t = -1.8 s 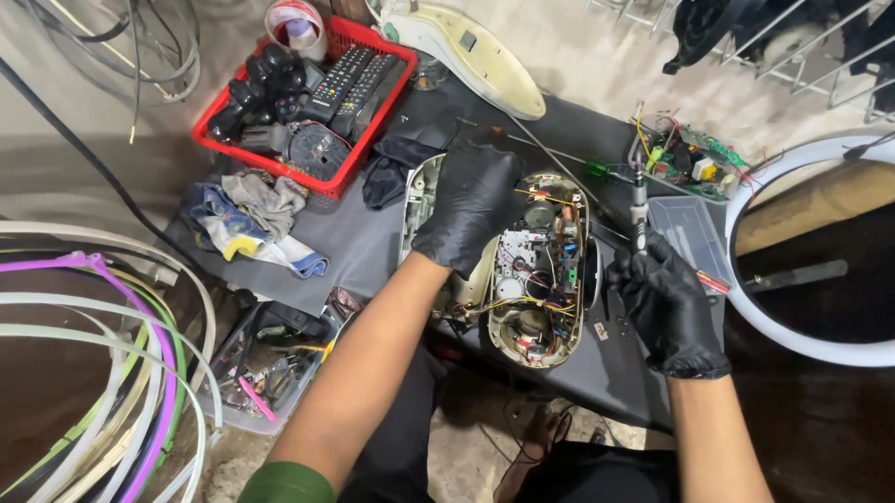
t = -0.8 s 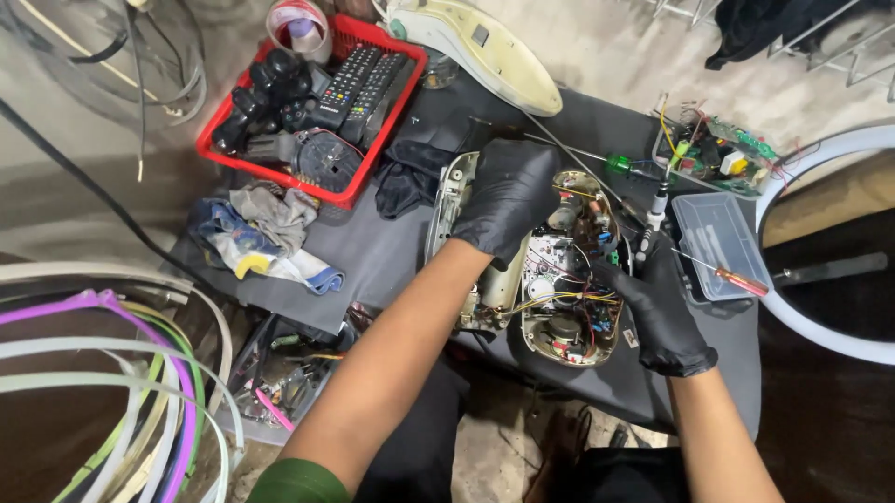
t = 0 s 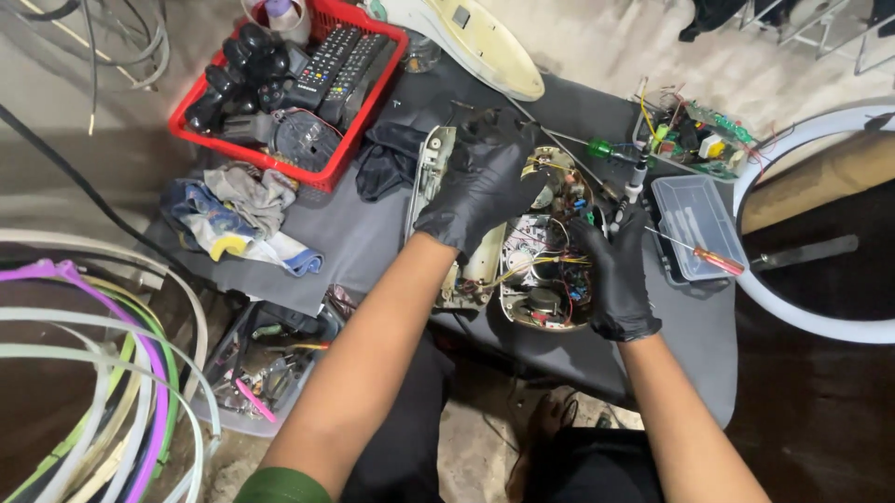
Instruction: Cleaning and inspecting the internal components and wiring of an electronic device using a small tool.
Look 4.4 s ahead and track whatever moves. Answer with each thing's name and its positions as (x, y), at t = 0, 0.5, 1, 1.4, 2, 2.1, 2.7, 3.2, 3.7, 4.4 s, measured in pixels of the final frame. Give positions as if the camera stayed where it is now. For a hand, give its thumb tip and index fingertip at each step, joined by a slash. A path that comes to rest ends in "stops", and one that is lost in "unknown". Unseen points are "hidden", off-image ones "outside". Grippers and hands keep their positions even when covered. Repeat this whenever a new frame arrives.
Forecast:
white and black precision screwdriver: (632, 191) (700, 216) (703, 276) (675, 290) (672, 290) (660, 294) (682, 287) (662, 289) (742, 271) (712, 267)
open radio housing with circuitry and wires: (548, 240) (569, 256) (567, 235) (574, 238) (574, 239) (574, 240) (572, 238) (567, 238) stops
left hand: (543, 177)/(536, 140) (631, 213)/(632, 170) (612, 292)/(615, 271) (618, 282)/(621, 273) (622, 279)/(622, 270) (623, 281)/(625, 270) (618, 283)/(620, 269) (619, 281)/(619, 266) (668, 289)/(654, 265) (682, 277)/(665, 260)
right hand: (563, 211)/(625, 182) (685, 222)/(657, 239) (673, 281)/(674, 282) (651, 310)/(654, 301) (649, 315)/(646, 301) (643, 313)/(641, 297) (668, 305)/(662, 296) (643, 308)/(642, 295) (684, 285)/(685, 274) (663, 278)/(656, 266)

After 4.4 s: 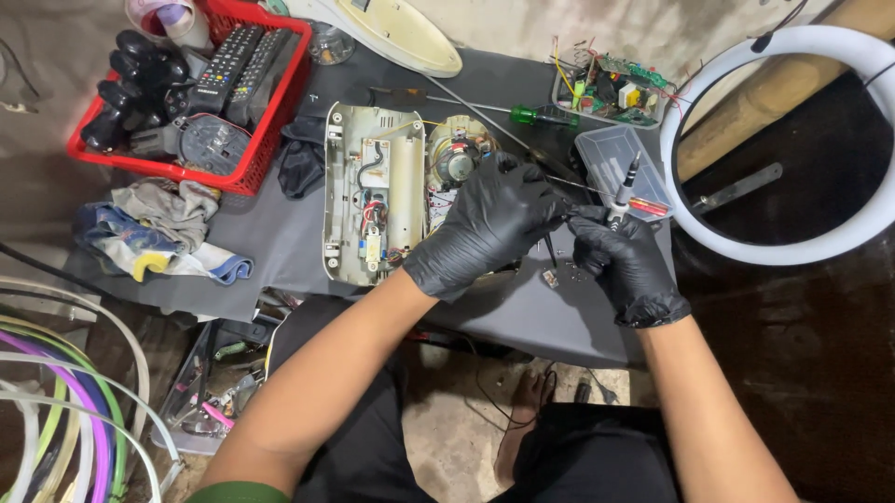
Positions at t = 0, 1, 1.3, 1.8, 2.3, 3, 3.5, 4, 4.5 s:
white and black precision screwdriver: (620, 207) (590, 227) (590, 229) (588, 230) (589, 229) (583, 224) (563, 212) (543, 200) (540, 205)
left hand: (579, 219)/(562, 204) (538, 199)/(531, 189) (535, 192)/(522, 182) (538, 182)/(522, 174) (533, 187)/(517, 180) (544, 196)/(529, 190) (443, 126)/(430, 65) (430, 151)/(415, 120) (426, 125)/(409, 132)
right hand: (576, 226)/(570, 216) (581, 233)/(578, 233) (579, 239)/(580, 235) (575, 235)/(579, 225) (586, 235)/(589, 224) (590, 230)/(594, 224) (573, 227)/(574, 214) (552, 211)/(553, 198) (550, 217)/(550, 202)

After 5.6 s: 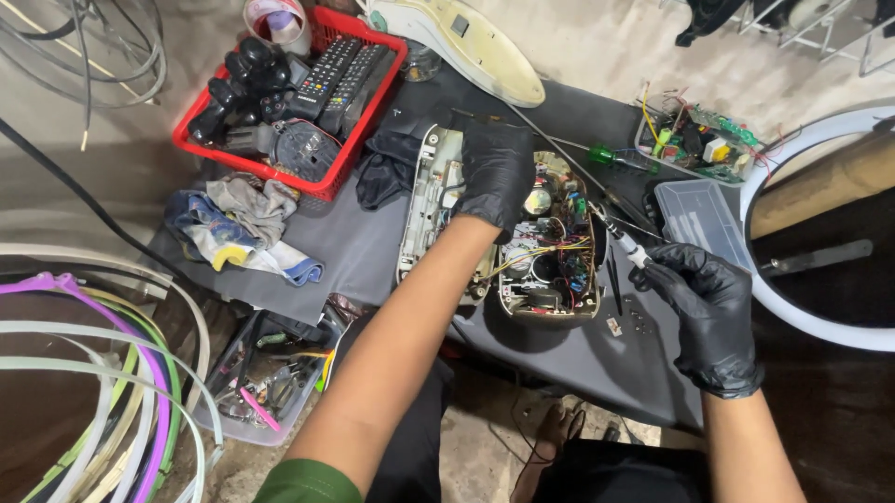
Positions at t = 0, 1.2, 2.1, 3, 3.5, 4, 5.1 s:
white and black precision screwdriver: (636, 256) (603, 332) (569, 318) (545, 315) (538, 311) (542, 308) (529, 306)
open radio housing with circuitry and wires: (550, 240) (540, 226) stops
left hand: (528, 146)/(522, 162) (510, 141)/(509, 146) (492, 159)/(481, 167) (489, 154)/(486, 166) (485, 155)/(481, 166) (486, 157)/(490, 163) (497, 157)/(492, 164)
right hand: (649, 270)/(648, 253) (621, 361)/(610, 334) (591, 354)/(580, 321) (558, 331)/(543, 314) (549, 328)/(539, 308) (552, 327)/(546, 307) (532, 309)/(530, 298)

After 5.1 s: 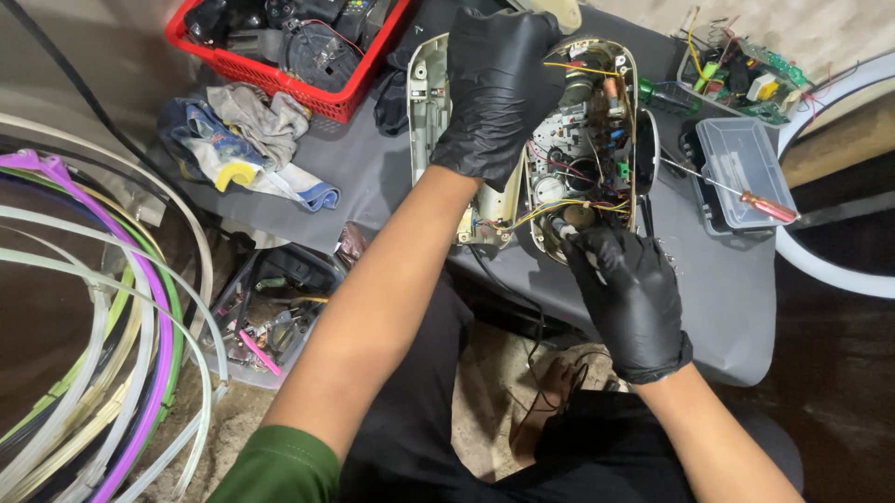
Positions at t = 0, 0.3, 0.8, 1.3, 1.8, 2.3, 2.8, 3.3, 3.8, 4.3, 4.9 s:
white and black precision screwdriver: (572, 236) (572, 239) (580, 228) (593, 236) (575, 242) (574, 239) (570, 229) (589, 239) (576, 237) (563, 235) (569, 238)
left hand: (547, 68)/(541, 74) (539, 70)/(533, 76) (535, 72)/(527, 74) (535, 70)/(532, 77) (538, 68)/(528, 75) (533, 65)/(532, 78) (528, 68)/(534, 80) stops
right hand: (573, 241)/(576, 225) (588, 261)/(574, 226) (603, 241)/(601, 217) (594, 244)/(598, 217) (589, 246)/(576, 232) (586, 262)/(586, 236) (573, 245)/(580, 224) (604, 257)/(591, 213) (590, 249)/(575, 226) (571, 251)/(573, 231) (573, 269)/(576, 228)

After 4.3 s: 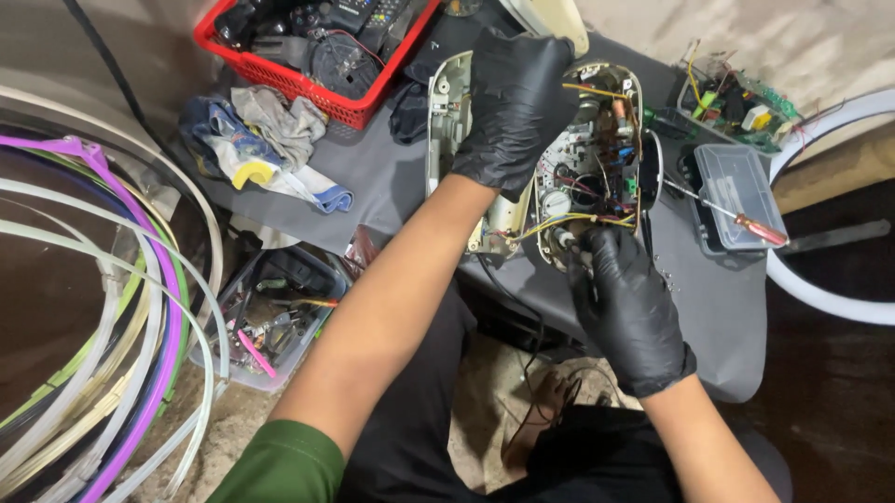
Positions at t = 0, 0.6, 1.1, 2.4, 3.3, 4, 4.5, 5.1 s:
right hand: (579, 260)/(582, 241) (580, 278)/(585, 239) (575, 283)/(588, 236) (595, 268)/(589, 247) (576, 248)/(588, 253) (564, 249)/(607, 281) (583, 252)/(595, 272) (586, 257)/(591, 244)

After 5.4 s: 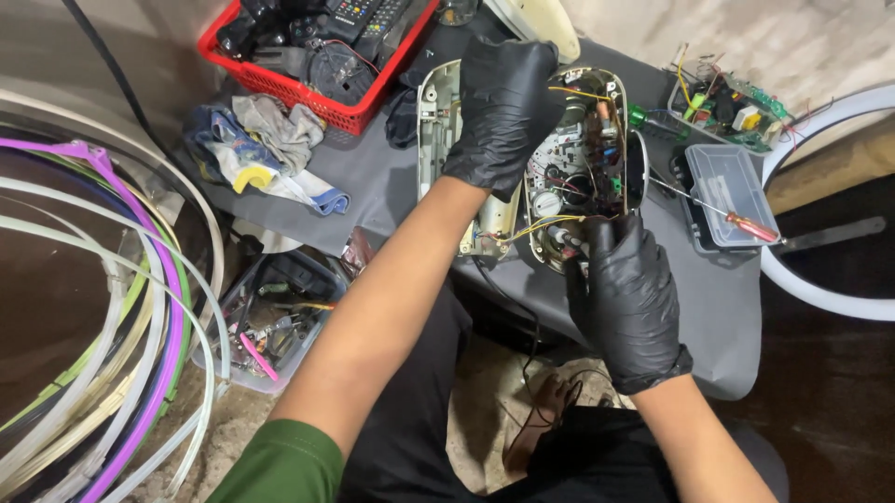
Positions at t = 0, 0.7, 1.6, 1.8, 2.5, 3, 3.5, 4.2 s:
white and black precision screwdriver: (576, 246) (571, 243) (557, 242) stops
left hand: (530, 87)/(538, 101) (539, 91)/(536, 99) (533, 94)/(536, 98) (533, 94)/(534, 96) (537, 95)/(539, 97) (538, 89)/(537, 99) (537, 87)/(551, 85) (543, 87)/(536, 96)
right hand: (575, 252)/(589, 231) (600, 269)/(590, 223) (559, 246)/(578, 242) (518, 276)/(564, 233) (565, 251)/(576, 254) (574, 257)/(566, 235) (578, 249)/(573, 211) (591, 261)/(565, 237)

